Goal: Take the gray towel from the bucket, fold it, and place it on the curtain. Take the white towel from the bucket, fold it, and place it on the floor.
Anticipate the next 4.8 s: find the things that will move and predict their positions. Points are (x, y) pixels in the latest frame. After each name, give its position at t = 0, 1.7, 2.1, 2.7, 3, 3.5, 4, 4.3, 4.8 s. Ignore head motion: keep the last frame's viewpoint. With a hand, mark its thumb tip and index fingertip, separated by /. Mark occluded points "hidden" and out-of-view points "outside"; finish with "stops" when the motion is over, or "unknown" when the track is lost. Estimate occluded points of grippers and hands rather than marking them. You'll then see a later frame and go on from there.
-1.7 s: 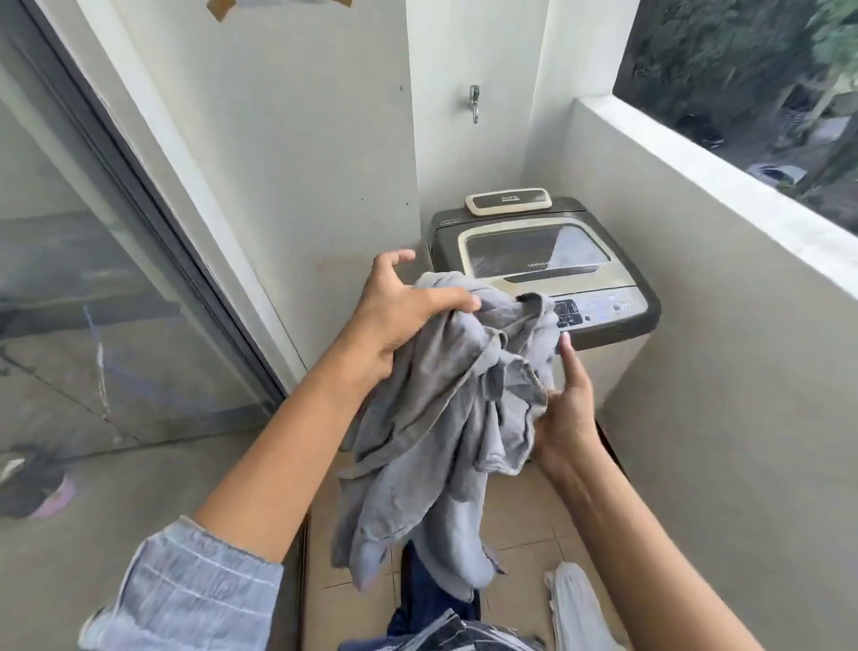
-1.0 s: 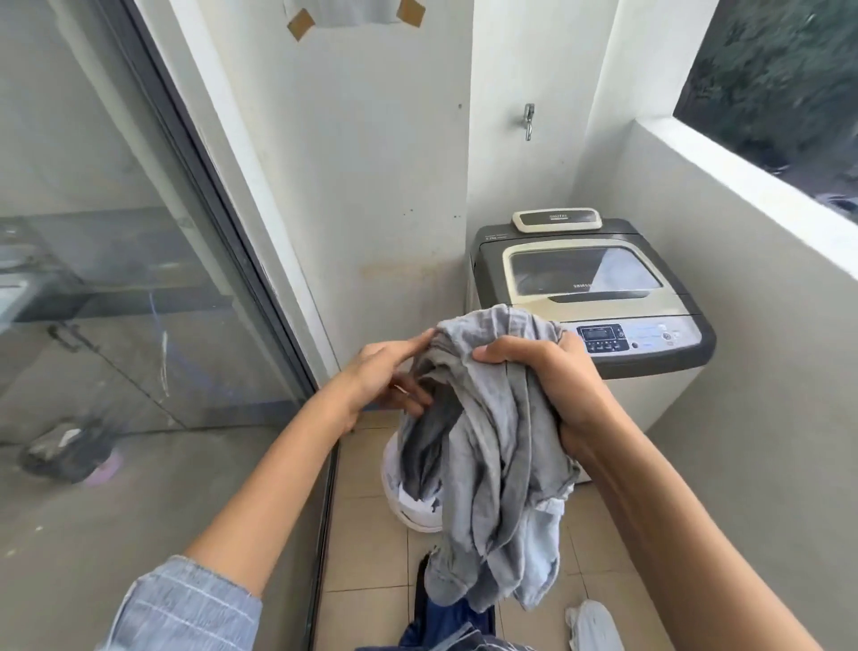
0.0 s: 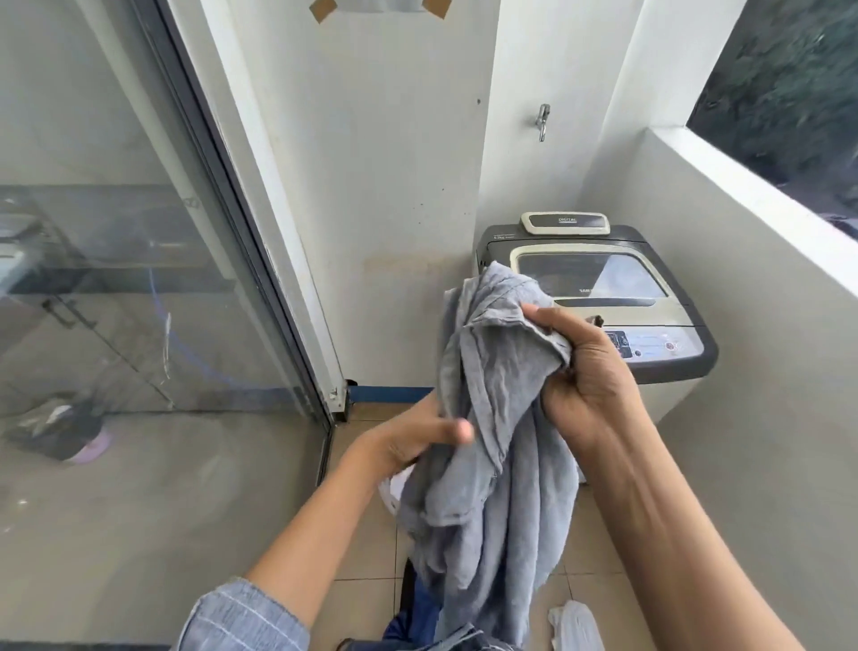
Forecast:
gray cloth: (496, 450) (529, 425) (499, 464) (474, 519) (462, 561) (452, 640) (441, 592) (436, 591) (431, 609)
left hand: (493, 452)/(510, 406) (428, 396)/(447, 395) (498, 457)/(464, 351) (472, 494)/(466, 489) (465, 551)/(433, 556) (466, 625)/(421, 593) (451, 590)/(413, 568) (447, 591)/(415, 573) (435, 604)/(412, 588)
right hand: (514, 317)/(504, 301) (600, 379)/(598, 382) unknown

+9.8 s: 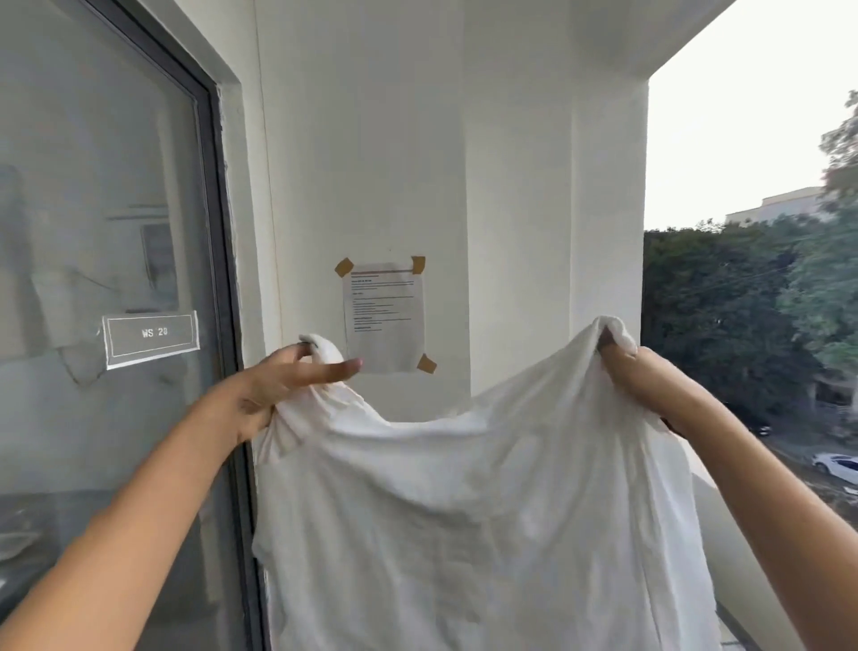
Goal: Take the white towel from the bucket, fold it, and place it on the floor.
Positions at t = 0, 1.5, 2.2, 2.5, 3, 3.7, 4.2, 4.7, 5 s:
white cloth: (483, 530) (438, 499) (454, 532) (481, 537) (469, 484) (433, 486) (519, 579) outside outside
left hand: (366, 376)/(349, 364) (392, 276)/(356, 244) (381, 452)/(375, 430) (407, 472)/(403, 469) (512, 458)/(494, 411) (407, 381)/(408, 386) (496, 485)/(492, 477) outside outside
right hand: (597, 328)/(598, 364) (457, 497)/(408, 533) (471, 531)/(446, 468) (465, 458)/(449, 428) (496, 318)/(479, 336) (406, 474)/(425, 438) (495, 485)/(515, 521) outside outside

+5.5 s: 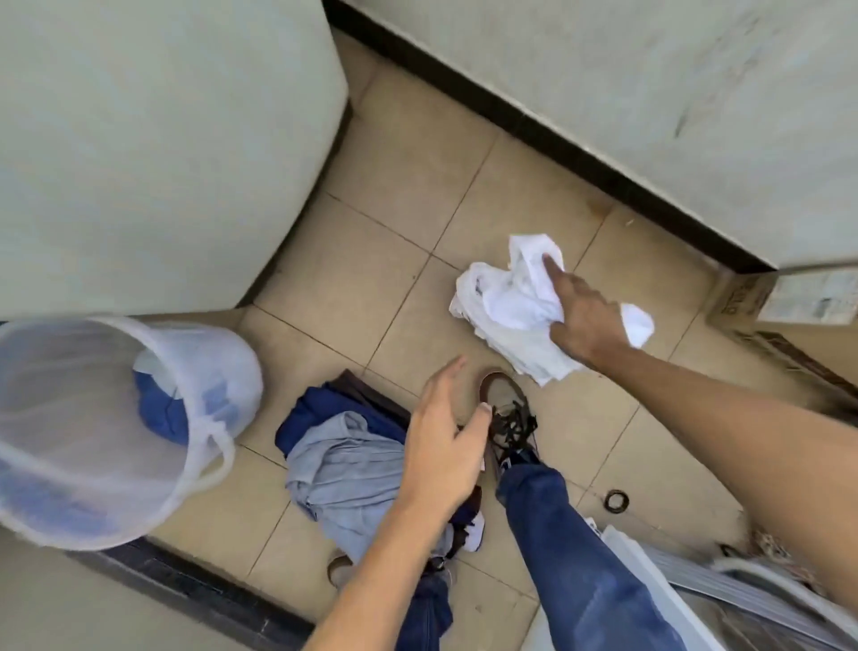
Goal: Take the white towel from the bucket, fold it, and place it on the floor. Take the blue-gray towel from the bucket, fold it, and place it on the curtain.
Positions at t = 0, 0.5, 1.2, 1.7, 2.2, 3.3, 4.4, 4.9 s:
white cloth: (530, 293) (506, 311) (510, 306) stops
blue, gray and navy shirt: (168, 400) (168, 400) (168, 400) (168, 400) (172, 398) (74, 503) hidden hidden
left hand: (484, 408)/(467, 358) (446, 415)/(429, 387) (333, 415)/(316, 390) (120, 495)/(92, 487) (128, 487)/(135, 474) (129, 484)/(79, 476) unknown
right hand: (557, 330)/(548, 258) (519, 379)/(508, 326) (397, 393)/(399, 387) (144, 461)/(129, 456) (217, 418)/(224, 387) (92, 483)/(84, 480) unknown

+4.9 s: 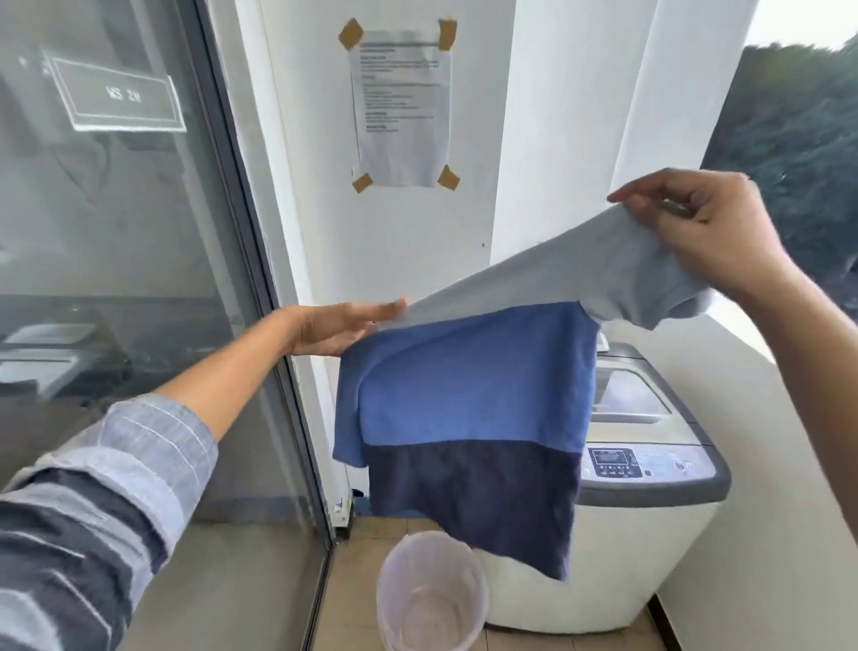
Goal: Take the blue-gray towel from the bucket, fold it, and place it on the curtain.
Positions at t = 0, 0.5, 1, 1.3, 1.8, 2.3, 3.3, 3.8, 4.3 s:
blue, gray and navy shirt: (483, 389) (480, 344) (506, 302) (511, 350) (511, 477) (479, 581) outside outside outside
left hand: (407, 313)/(423, 341) (404, 279)/(403, 272) (408, 260)/(414, 260) (412, 295)/(413, 282) (469, 412)/(467, 398) (462, 484)/(475, 486) outside outside outside
right hand: (638, 201)/(618, 198) (727, 78)/(702, 70) (720, 37)/(697, 24) (698, 79)/(682, 67) (550, 414)/(560, 406) (484, 606)/(482, 579) outside outside outside

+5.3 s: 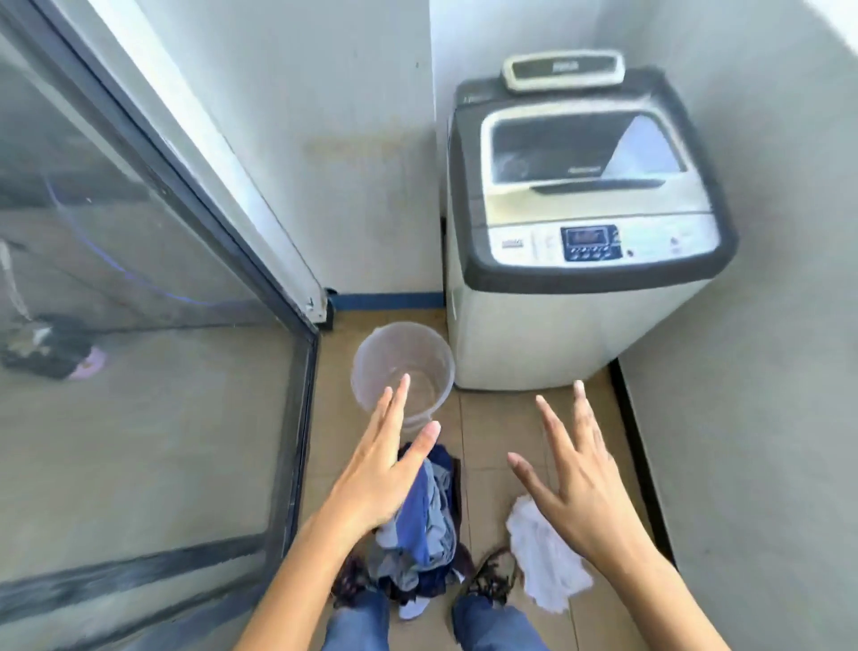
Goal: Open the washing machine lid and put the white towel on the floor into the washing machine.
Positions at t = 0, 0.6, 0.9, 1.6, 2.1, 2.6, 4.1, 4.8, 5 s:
washing machine lid with window: (585, 158) (585, 158) (585, 158) (585, 158) (585, 158) (585, 158) (585, 158) (601, 120) (613, 74)
left hand: (435, 424)/(406, 371) (408, 486)/(411, 397) (414, 562)/(422, 436) outside/(822, 524) outside (787, 313)/(724, 226) (588, 201)/(571, 184) (603, 148)/(585, 134) (606, 97)/(595, 70)
right hand: (518, 455)/(544, 397) (576, 561)/(614, 496) (551, 648)/(605, 553) outside outside outside/(846, 283) (624, 204)/(629, 189) (638, 142)/(655, 135) (658, 65)/(672, 63)

